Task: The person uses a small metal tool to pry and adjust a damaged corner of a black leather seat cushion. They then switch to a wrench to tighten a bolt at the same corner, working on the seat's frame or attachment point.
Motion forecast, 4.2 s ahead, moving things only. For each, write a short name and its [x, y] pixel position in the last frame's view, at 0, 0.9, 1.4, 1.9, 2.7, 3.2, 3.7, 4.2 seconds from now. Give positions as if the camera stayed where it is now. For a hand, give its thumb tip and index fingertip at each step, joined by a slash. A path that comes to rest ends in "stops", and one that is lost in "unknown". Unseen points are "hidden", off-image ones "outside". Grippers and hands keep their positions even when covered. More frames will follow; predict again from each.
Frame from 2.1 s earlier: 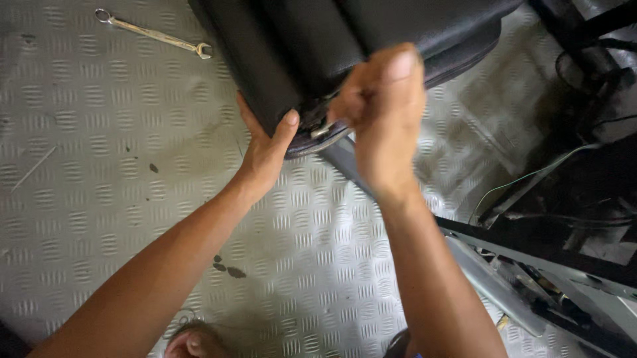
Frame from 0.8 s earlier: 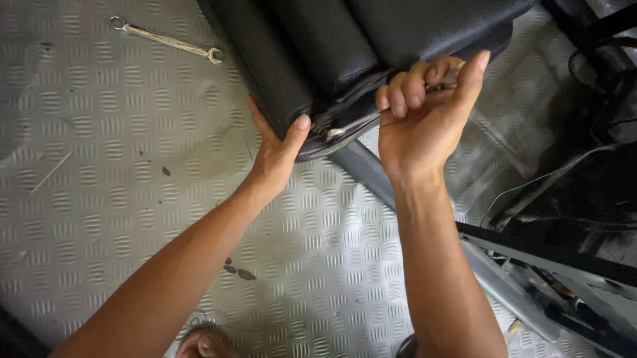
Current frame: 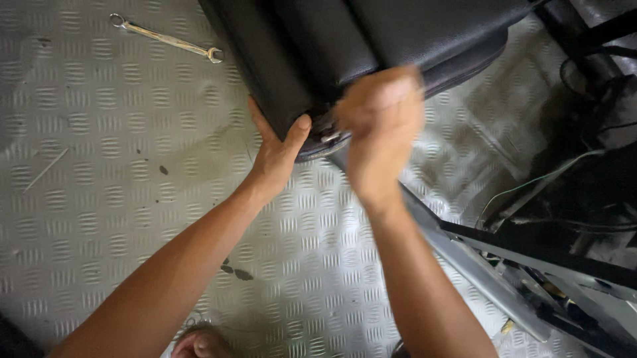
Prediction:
long silver combination wrench: [366, 109] [391, 104] [386, 104] [364, 96] [404, 103] [389, 105] [296, 105] [276, 126]
left hand: [305, 120]/[266, 98] [306, 119]/[247, 98] [306, 119]/[247, 101] [307, 115]/[247, 97] [309, 115]/[249, 91] [306, 117]/[248, 94] [320, 119]/[304, 111] [302, 123]/[303, 106]
right hand: [368, 100]/[352, 105] [488, 71]/[425, 96] [469, 64]/[410, 93] [388, 60]/[362, 88] [494, 70]/[426, 93] [464, 64]/[409, 92] [264, 106]/[287, 112] [239, 149]/[257, 127]

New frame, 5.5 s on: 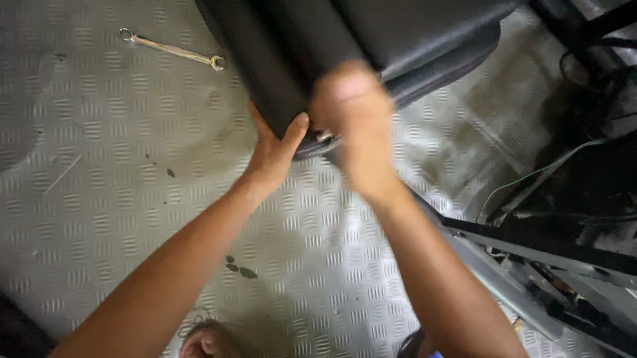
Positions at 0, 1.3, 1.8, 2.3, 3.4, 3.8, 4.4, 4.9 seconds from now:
long silver combination wrench: [340, 105] [332, 83] [365, 78] [282, 104] [414, 98] [396, 102] [415, 110] [406, 113]
left hand: [312, 111]/[257, 85] [341, 95]/[339, 63] [361, 95]/[369, 64] [312, 107]/[302, 91] [314, 143]/[260, 122] [315, 146]/[256, 119] [335, 147]/[255, 115] [338, 151]/[256, 123]
right hand: [347, 82]/[324, 102] [399, 35]/[396, 55] unknown

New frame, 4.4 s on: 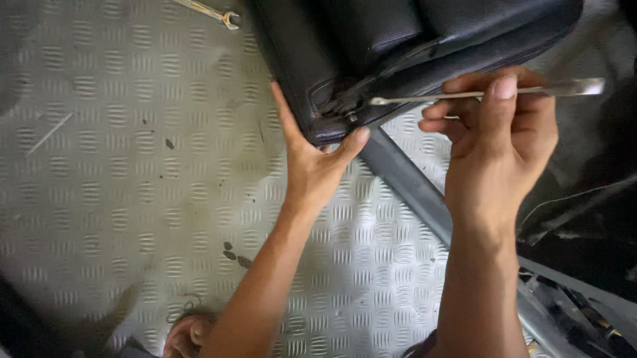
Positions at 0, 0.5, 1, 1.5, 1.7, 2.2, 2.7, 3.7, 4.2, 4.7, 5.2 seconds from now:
long silver combination wrench: [478, 94] [466, 97] [454, 88] [365, 114] [434, 104] [496, 105] [462, 88] [424, 87] [425, 82] [389, 126] [452, 79]
left hand: [363, 132]/[271, 85] [365, 137]/[272, 94] [364, 135]/[274, 92] [367, 138]/[272, 90] [367, 134]/[265, 94] [374, 124]/[283, 115] [372, 128]/[283, 119] [373, 128]/[286, 119] [372, 132]/[294, 122] [370, 106]/[306, 91] [372, 119]/[289, 115]
right hand: [508, 83]/[488, 85] [483, 85]/[467, 90] [460, 80]/[450, 84] [357, 113]/[363, 104] [370, 111]/[383, 98] [487, 100]/[483, 98] [464, 80]/[455, 84] [395, 89]/[409, 82] [396, 89]/[408, 81] [348, 135]/[338, 122] [445, 73]/[428, 81]

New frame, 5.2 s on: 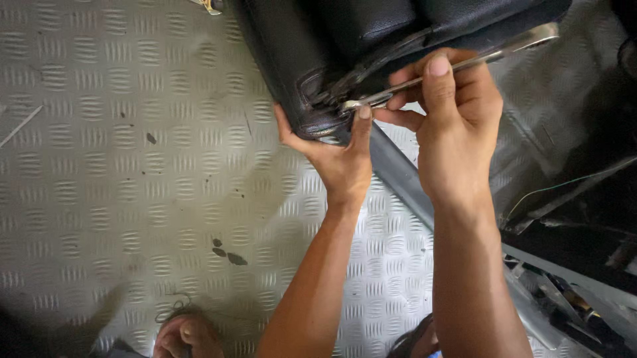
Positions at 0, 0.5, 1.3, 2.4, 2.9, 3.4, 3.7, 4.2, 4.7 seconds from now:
long silver combination wrench: [446, 70] [440, 61] [414, 58] [303, 84] [498, 114] [497, 117] [505, 125] [498, 93] [491, 112]
brassy combination wrench: [204, 3] [204, 3] [204, 3] [204, 3] [204, 3] [184, 6] [174, 8] [302, 180] [331, 198]
left hand: [364, 111]/[278, 107] [365, 111]/[276, 104] [363, 117]/[277, 108] [359, 120]/[282, 107] [198, 38]/[190, 12] unknown
right hand: [439, 63]/[422, 71] [420, 59]/[411, 64] [343, 83]/[350, 56] [300, 111]/[317, 85] [495, 99]/[477, 106] [485, 113]/[468, 117] [497, 120]/[479, 122] [490, 86]/[470, 84] [498, 92]/[459, 101]

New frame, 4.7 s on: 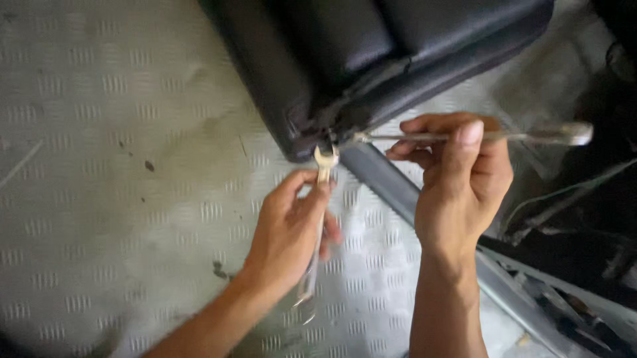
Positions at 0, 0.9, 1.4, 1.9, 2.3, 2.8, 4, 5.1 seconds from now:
long silver combination wrench: [468, 136] [435, 113] [430, 111] [375, 149] [504, 132] [530, 164] [508, 160] [571, 182]
brassy combination wrench: [316, 229] [317, 227] [316, 229] [321, 236] [335, 242] [386, 228] [385, 210] [392, 198]
left hand: [327, 184]/[335, 191] [337, 158]/[360, 167] [338, 153]/[362, 167] [329, 161]/[355, 185] [364, 201]/[378, 200] [447, 302]/[398, 275] [456, 273]/[405, 255] [462, 226]/[424, 221]
right hand: [471, 120]/[438, 125] [432, 95]/[411, 108] [412, 97]/[401, 103] [339, 141]/[350, 131] [526, 141]/[500, 128] [574, 172]/[536, 159] [552, 179]/[510, 170] [598, 173]/[538, 169]

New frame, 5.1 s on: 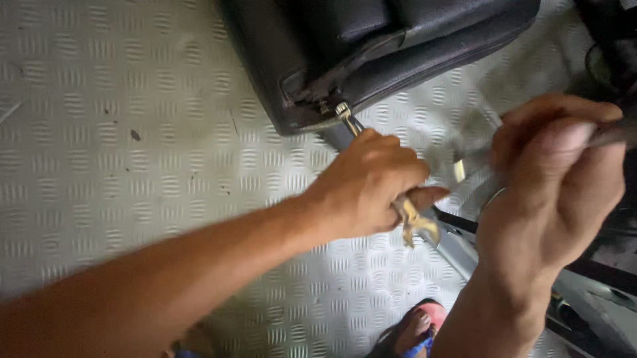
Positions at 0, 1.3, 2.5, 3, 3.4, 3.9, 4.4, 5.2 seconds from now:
long silver combination wrench: [547, 147] [520, 100] [363, 195] [305, 223] [314, 220] [419, 209] [372, 107] [341, 75]
brassy combination wrench: [380, 169] [422, 117] [326, 151] [308, 162] [310, 162] [307, 158] stops
left hand: [445, 201]/[409, 198] [461, 125]/[442, 115] [327, 169]/[349, 150] [306, 140]/[326, 153] [306, 134]/[328, 156] [309, 133]/[320, 161] [307, 129]/[314, 160] [310, 128]/[316, 161]
right hand: [572, 134]/[518, 138] [472, 91]/[478, 94] [346, 180]/[347, 165] [317, 222]/[327, 160] [316, 224]/[331, 163] [447, 200]/[459, 162] [379, 102]/[395, 54] [357, 87]/[366, 59]

